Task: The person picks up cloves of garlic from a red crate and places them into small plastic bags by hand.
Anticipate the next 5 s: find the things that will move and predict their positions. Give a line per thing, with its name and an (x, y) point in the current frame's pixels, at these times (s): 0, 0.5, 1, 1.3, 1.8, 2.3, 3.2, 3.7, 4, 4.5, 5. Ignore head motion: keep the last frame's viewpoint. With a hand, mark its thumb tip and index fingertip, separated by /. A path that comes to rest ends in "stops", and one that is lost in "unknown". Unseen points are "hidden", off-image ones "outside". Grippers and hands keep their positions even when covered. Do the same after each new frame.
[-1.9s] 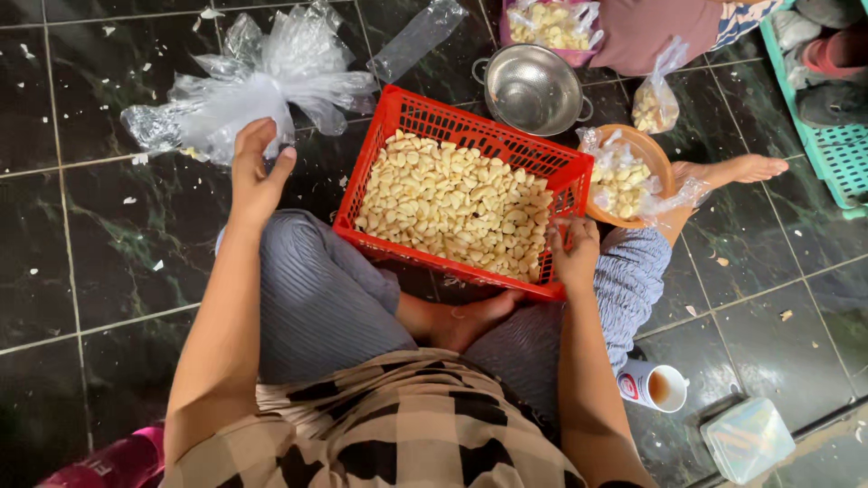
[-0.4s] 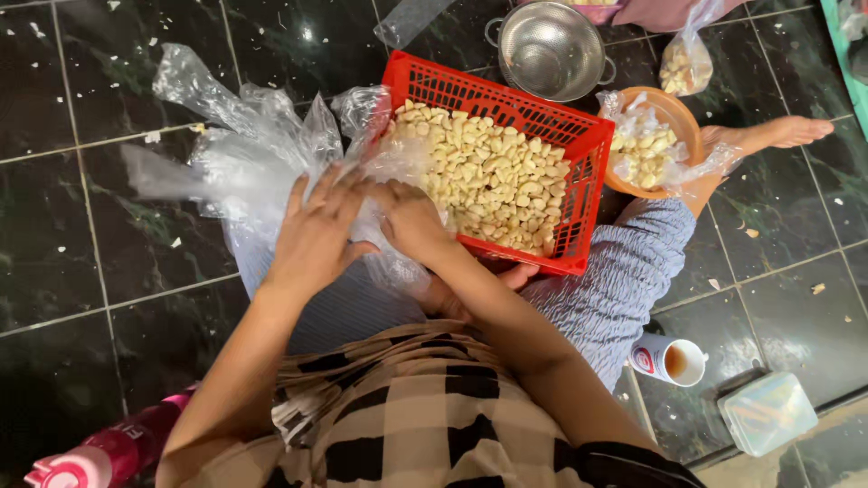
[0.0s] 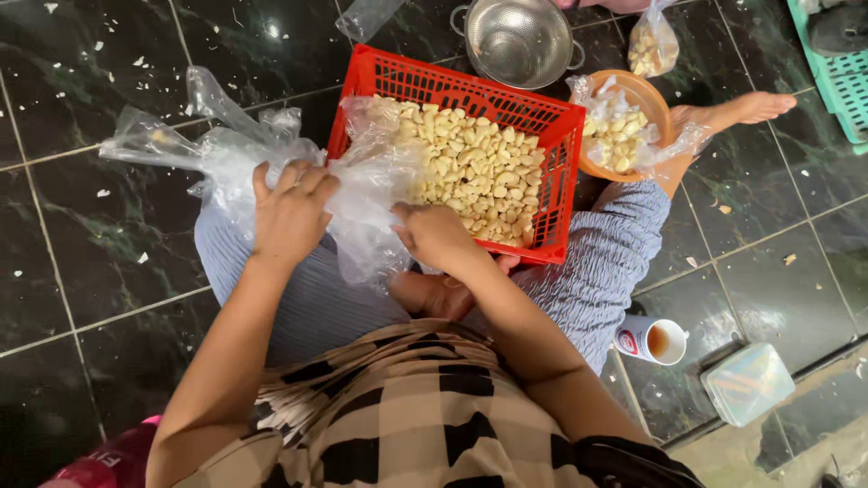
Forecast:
tied bundle of clear plastic bags: (278, 179) (260, 161) (188, 149) (187, 171) stops
loose sheaf of clear plastic bags: hidden (377, 211) (446, 196) (401, 230) (400, 260) (441, 293) (442, 276) stops
small clear plastic bag: hidden hidden hidden hidden hidden (355, 215) (427, 178) (473, 210) (463, 207) (468, 200) (462, 204)
left hand: (324, 215)/(333, 186) (289, 169)/(309, 155) (211, 162)/(156, 126) (378, 226)/(359, 211) (345, 193)/(345, 179) (268, 165)/(298, 150) (338, 144)/(330, 126) (459, 207)/(457, 208) (462, 234)/(455, 214) (458, 222)/(453, 216) (454, 216)/(450, 210)
right hand: (396, 232)/(397, 219) (360, 251)/(378, 190) (459, 235)/(447, 225) (413, 277)/(419, 236) (444, 299)/(441, 263) (438, 251)/(433, 257) (502, 182)/(499, 176) (472, 215)/(482, 202) (478, 208)/(472, 199) (474, 206)/(481, 206) (473, 206)/(481, 188)

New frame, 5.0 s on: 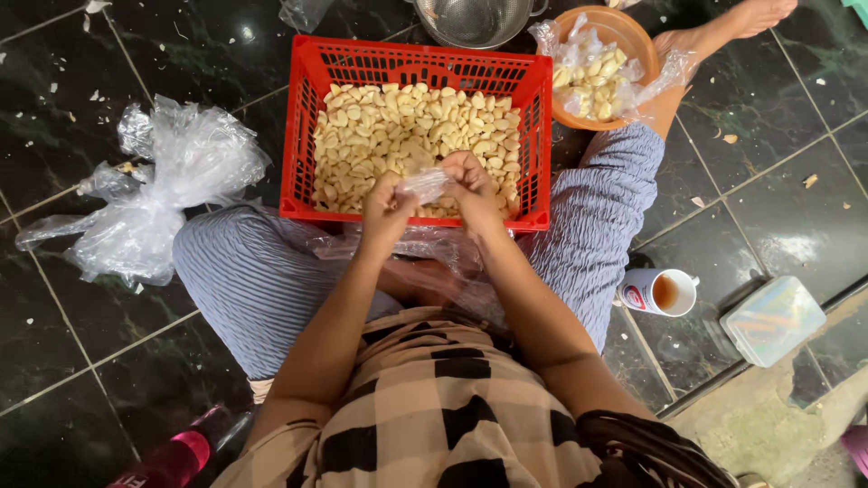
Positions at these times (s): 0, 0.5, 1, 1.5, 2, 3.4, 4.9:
small clear plastic bag: (426, 182) (419, 187) (413, 165) (385, 160) (399, 165) stops
left hand: (418, 196)/(412, 190) (403, 191)/(396, 170) (405, 176)/(379, 176) (366, 163)/(369, 166) (381, 160)/(382, 162) (392, 165)/(398, 158) (378, 159)/(377, 152)
right hand: (441, 182)/(445, 161) (429, 183)/(417, 183) (428, 188)/(422, 161) (416, 197)/(413, 174) (435, 196)/(429, 178) (418, 175)/(406, 153) (445, 159)/(450, 151)

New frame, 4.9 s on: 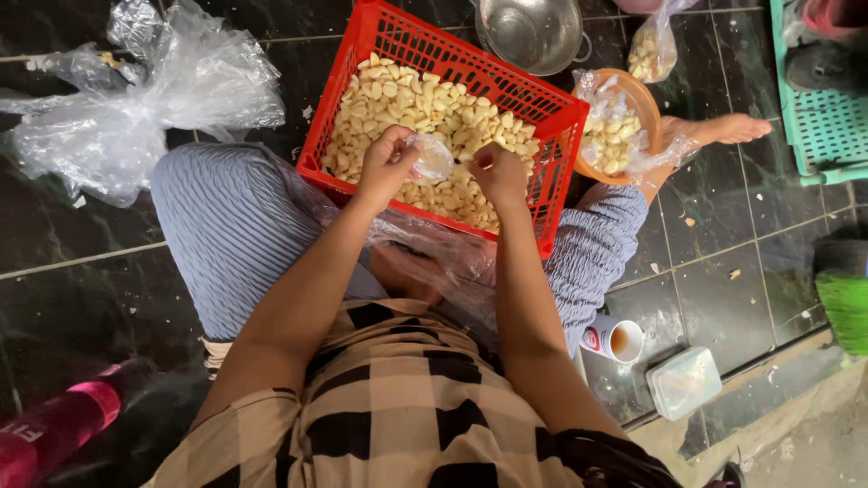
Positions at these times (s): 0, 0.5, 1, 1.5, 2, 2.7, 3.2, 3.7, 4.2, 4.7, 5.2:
small clear plastic bag: (430, 159) (430, 160) (436, 160) (438, 164) (429, 155) (433, 160) (435, 156) (433, 157) (434, 159) (451, 159) (480, 154)
left hand: (418, 145)/(417, 138) (420, 144)/(420, 139) (428, 157)/(423, 141) (425, 155)/(425, 141) (416, 149)/(411, 126) (419, 155)/(418, 132) (420, 155)/(418, 132) (420, 153)/(420, 131) (421, 154)/(421, 132) (452, 180)/(444, 142) (444, 188)/(450, 170)
right hand: (470, 165)/(476, 159) (447, 212)/(440, 195) (472, 190)/(465, 169) (452, 155)/(450, 139) (455, 195)/(456, 187) (456, 173)/(452, 158) (457, 165)/(447, 141) (472, 177)/(470, 173) (446, 154)/(447, 142) (456, 145)/(451, 138) (557, 106)/(561, 99)

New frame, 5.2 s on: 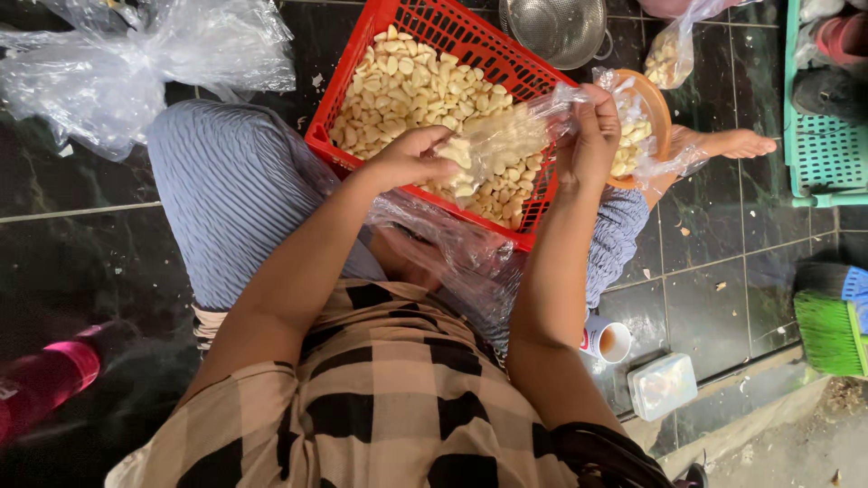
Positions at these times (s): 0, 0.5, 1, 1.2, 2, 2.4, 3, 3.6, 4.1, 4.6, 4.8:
small clear plastic bag: (495, 140) (449, 140) (447, 129) (449, 130) (455, 153) (470, 155) (495, 159) (489, 173) (449, 171) (470, 181) (468, 184)
left hand: (456, 171)/(462, 153) (446, 135)/(448, 130) (439, 125)/(437, 124) (443, 135)/(438, 131) (447, 146)/(450, 138) (466, 146)/(472, 134) (479, 185)/(485, 182) (470, 189)/(463, 158) (427, 123)/(439, 132) (456, 184)/(454, 172) (445, 190)/(450, 186)
right hand: (579, 98)/(583, 92) (458, 120)/(461, 116) (453, 175)/(451, 160) (459, 164)/(456, 163) (462, 164)/(460, 138) (498, 168)/(474, 159) (516, 154)/(527, 151) (579, 144)/(541, 173) (467, 167)/(449, 190) (457, 189)/(469, 189) (468, 182)/(468, 180)

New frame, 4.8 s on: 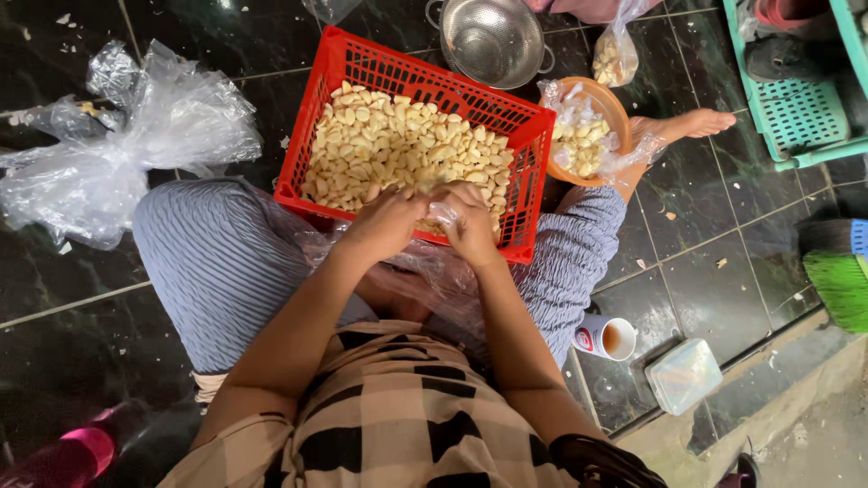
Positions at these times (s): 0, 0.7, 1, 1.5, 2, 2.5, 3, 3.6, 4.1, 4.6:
small clear plastic bag: (434, 213) (437, 193) (448, 206) (439, 209) (420, 213) (423, 204) (429, 205) (413, 206) (402, 206) (452, 190)
left hand: (415, 222)/(419, 217) (420, 214)/(430, 204) (426, 222)/(431, 220) (426, 213)/(428, 220) (412, 216)/(417, 210) (409, 208)/(415, 188) (417, 205)/(419, 192) (408, 198)/(409, 196) (399, 191)/(400, 188) (397, 181)/(395, 174)
right hand: (431, 211)/(432, 209) (428, 194)/(427, 190) (442, 206)/(437, 194) (426, 203)/(433, 192) (417, 215)/(415, 199) (419, 204)/(419, 183) (424, 197)/(436, 183) (418, 198)/(411, 189) (401, 207)/(405, 199) (448, 176)/(441, 175)

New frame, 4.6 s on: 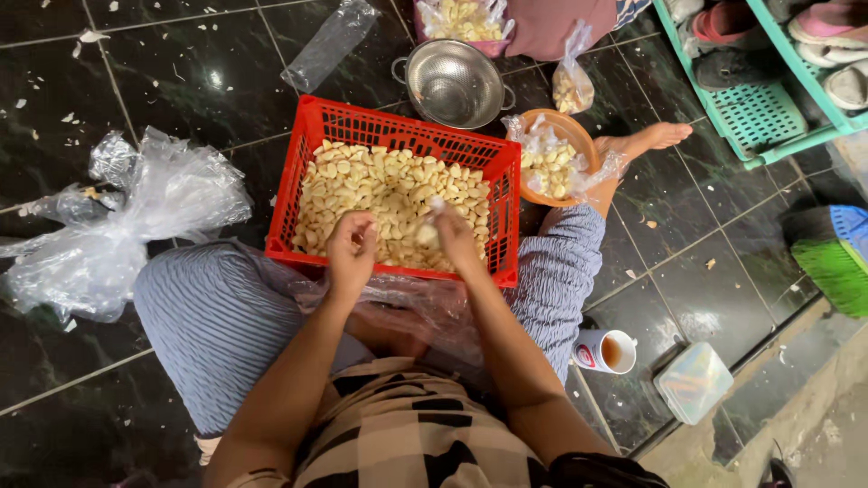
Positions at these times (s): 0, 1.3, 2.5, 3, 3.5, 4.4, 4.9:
small clear plastic bag: hidden (389, 227) (381, 226) (392, 240) (410, 237) (402, 233) (402, 235)
left hand: (376, 224)/(374, 218) (350, 219)/(367, 211) (388, 234)/(386, 233) (384, 228)/(383, 230) (391, 226)/(395, 232) (403, 233)/(396, 222) (401, 232)/(395, 224)
right hand: (424, 214)/(419, 213) (398, 232)/(394, 221) (397, 241)/(402, 230) (394, 245)/(398, 241) (422, 226)/(419, 227) (414, 231)/(412, 221) (416, 228)/(419, 213)

